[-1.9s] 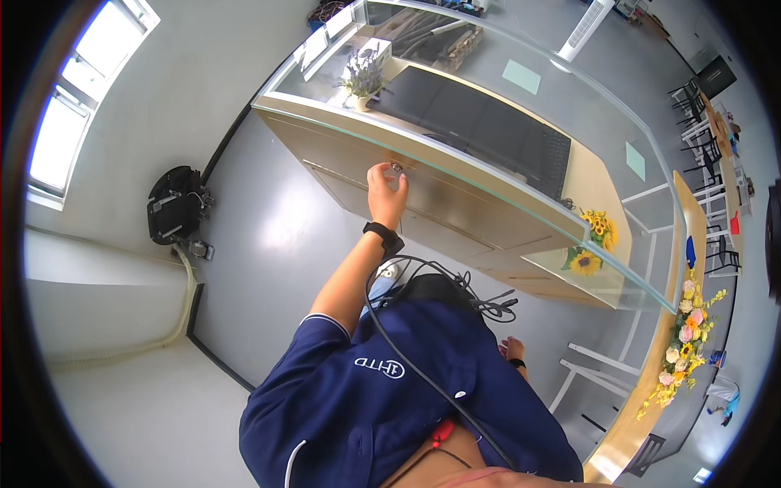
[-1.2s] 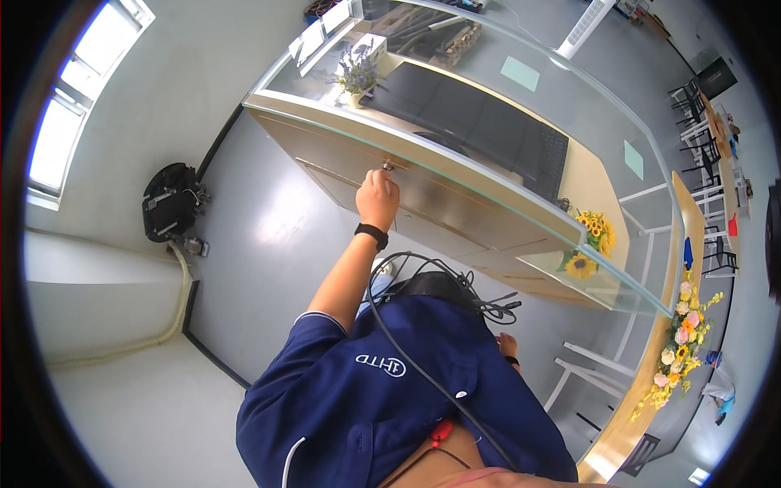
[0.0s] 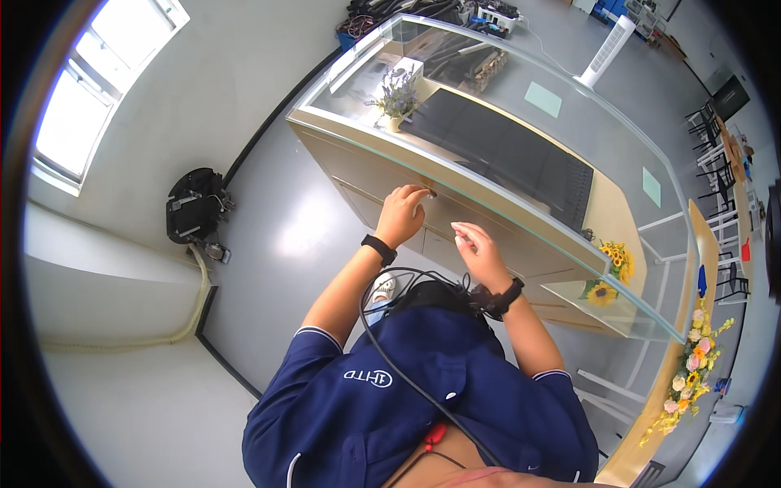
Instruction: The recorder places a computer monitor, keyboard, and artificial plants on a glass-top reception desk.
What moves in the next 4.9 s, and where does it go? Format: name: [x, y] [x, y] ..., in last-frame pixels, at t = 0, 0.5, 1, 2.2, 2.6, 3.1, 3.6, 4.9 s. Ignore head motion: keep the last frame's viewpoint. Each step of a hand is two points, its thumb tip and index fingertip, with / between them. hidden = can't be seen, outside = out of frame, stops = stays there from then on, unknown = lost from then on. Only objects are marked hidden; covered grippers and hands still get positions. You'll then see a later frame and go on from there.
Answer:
wooden fold-down cabinet door: [433, 211] [433, 211] [432, 214] [424, 212] [423, 213] [427, 214] [426, 216] [422, 227]
left hand: [419, 206]/[427, 193] [417, 209]/[427, 197] [416, 209]/[424, 200] [396, 185]/[397, 203] [397, 185]/[397, 204] [398, 188]/[396, 207] [397, 188]/[395, 208] [386, 207]/[387, 220]
right hand: [460, 240]/[457, 227] [438, 220]/[441, 198] [443, 225]/[436, 209] [435, 241]/[427, 235] [437, 243]/[432, 233] [516, 267]/[512, 265] [550, 289]/[546, 287] [547, 295]/[534, 296]

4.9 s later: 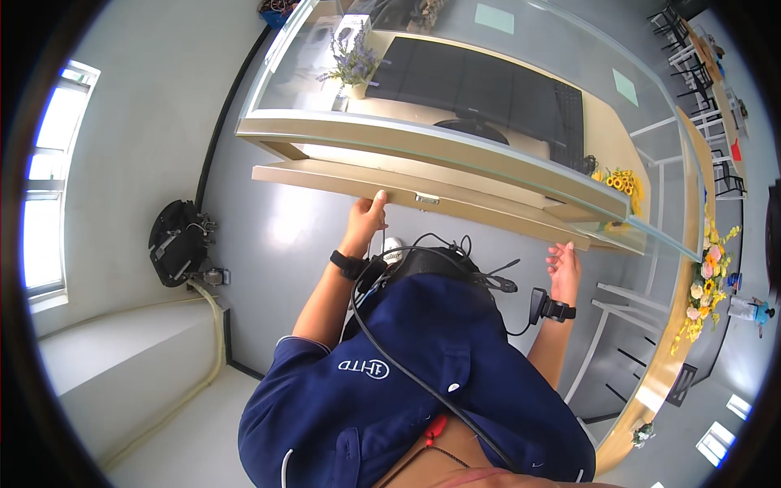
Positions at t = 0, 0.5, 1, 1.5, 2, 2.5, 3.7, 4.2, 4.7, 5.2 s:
black curved computer monitor: [476, 85] [476, 85] [476, 85] [476, 85] [476, 85] [476, 85] [476, 85] [476, 85] [476, 85] [474, 58]
wooden fold-down cabinet door: [425, 198] [425, 219] [411, 268] [412, 259] [412, 252] [418, 250] hidden hidden hidden hidden
left hand: [383, 193]/[386, 203] [365, 230]/[373, 227] [366, 280]/[376, 278] [380, 256]/[382, 254] [382, 239]/[381, 240] [382, 227]/[385, 227] [360, 235]/[364, 235] [324, 194]/[334, 192] [388, 132]/[394, 133] [406, 99]/[418, 102]
right hand: [572, 243]/[558, 246] [556, 286]/[543, 284] [508, 312]/[501, 307] [483, 287]/[484, 282] [483, 264]/[483, 262] [494, 250]/[493, 248] [484, 256]/[480, 258] [510, 221]/[505, 220] [553, 172]/[548, 173] [552, 142]/[543, 139]

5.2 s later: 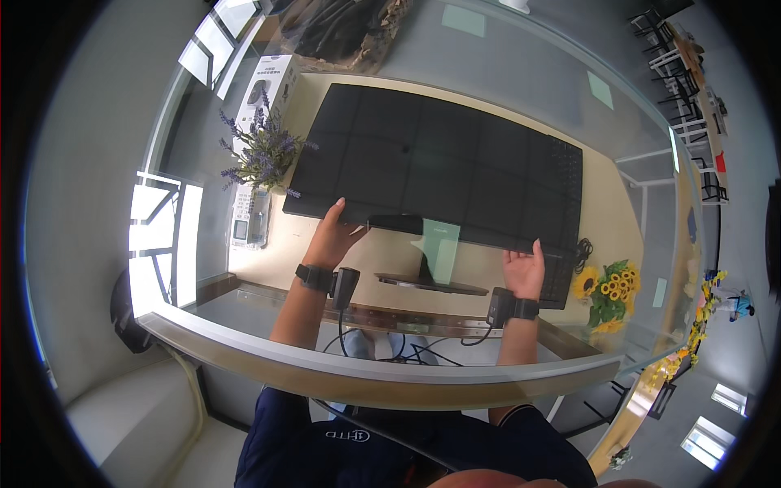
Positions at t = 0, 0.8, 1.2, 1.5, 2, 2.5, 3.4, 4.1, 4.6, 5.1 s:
black curved computer monitor: [442, 165] [435, 183] [420, 241] [404, 257] [374, 358] [358, 403] outside [677, 304] [595, 120] [576, 90]
left hand: [341, 202]/[358, 199] [328, 220]/[349, 215] [318, 299]/[332, 285] [303, 329]/[316, 320] [281, 383]/[292, 360] [277, 443]/[280, 422] outside unknown
right hand: [541, 242]/[530, 236] [525, 259]/[519, 243] [520, 329]/[516, 307] [507, 364]/[505, 347] [452, 435]/[459, 414] [440, 467]/[443, 449] outside [601, 479]/[630, 466] [630, 387]/[661, 352] [626, 376]/[660, 340]

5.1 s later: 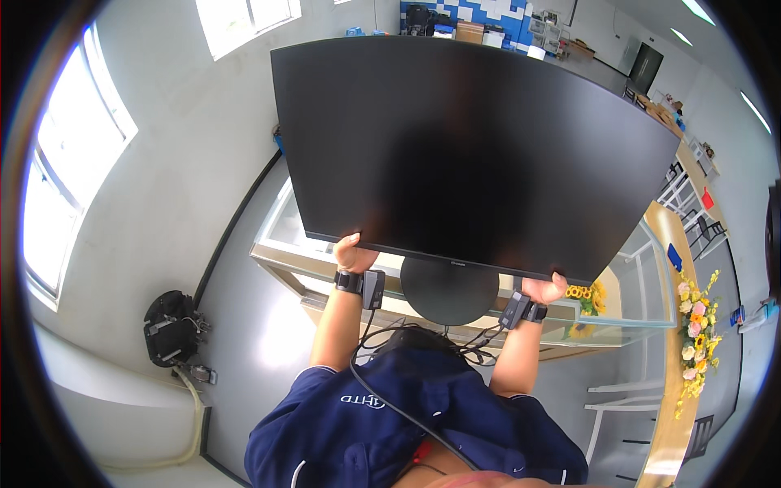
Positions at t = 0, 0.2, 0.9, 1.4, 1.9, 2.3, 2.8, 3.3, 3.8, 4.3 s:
black curved computer monitor: [466, 152] [464, 151] [456, 165] [464, 167] [451, 160] [452, 166] [501, 58] [534, 16] [536, 76] [530, 88]
left hand: [352, 239]/[367, 211] [353, 234]/[370, 208] [356, 243]/[372, 210] [297, 235]/[318, 218] [305, 195]/[307, 173] [297, 193]/[313, 193] [210, 105]/[235, 99] [298, 17]/[308, 18] [380, 70]/[377, 72] [382, 77]/[377, 81]
right hand: [556, 276]/[563, 244] [555, 281]/[563, 249] [552, 295]/[559, 260] [573, 309]/[573, 279] [638, 289]/[632, 274] [636, 272]/[630, 262] [709, 178]/[691, 163] [669, 98]/[653, 98] [613, 130]/[602, 133] [600, 134]/[589, 143]

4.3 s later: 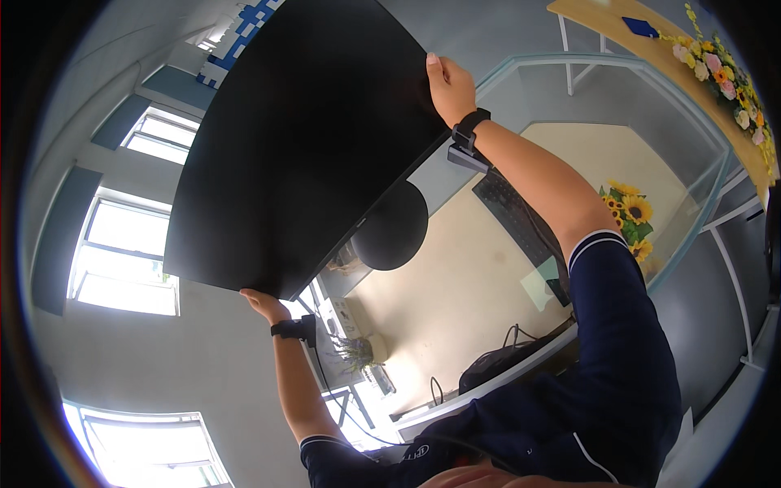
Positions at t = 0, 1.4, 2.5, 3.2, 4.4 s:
black curved computer monitor: [305, 140] [297, 151] [309, 172] stops
left hand: [239, 290]/[246, 279] [237, 293]/[247, 274] [251, 294]/[264, 282] [370, 344]/[358, 325] [370, 449]/[369, 450]
right hand: [430, 55]/[437, 77] [423, 62]/[427, 75] [465, 47]/[468, 35] [650, 223]/[656, 192] [596, 305]/[600, 282]

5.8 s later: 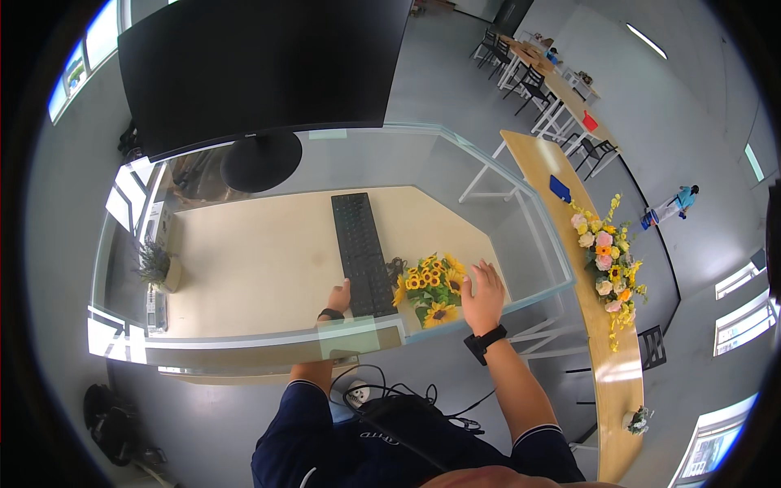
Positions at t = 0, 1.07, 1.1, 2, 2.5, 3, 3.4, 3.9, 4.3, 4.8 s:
black wired keyboard: [361, 254] [344, 264] [343, 266] [241, 385] [221, 487] [140, 473] [151, 342] [212, 302] [221, 243] [230, 240]
left hand: [348, 280]/[350, 296] [321, 282]/[331, 289] [319, 280]/[331, 287] [221, 386]/[231, 387] outside [151, 485]/[161, 476] [131, 358]/[151, 344] [222, 314]/[244, 308] [237, 274]/[254, 266] [165, 252]/[175, 247]
right hand: [469, 279]/[475, 267] [468, 280]/[474, 268] [468, 280]/[474, 268] [469, 273]/[470, 259] [473, 269]/[471, 254] [475, 276]/[474, 260] [401, 365]/[391, 350] [343, 335]/[316, 310] [362, 260]/[342, 252] [379, 221]/[366, 217]

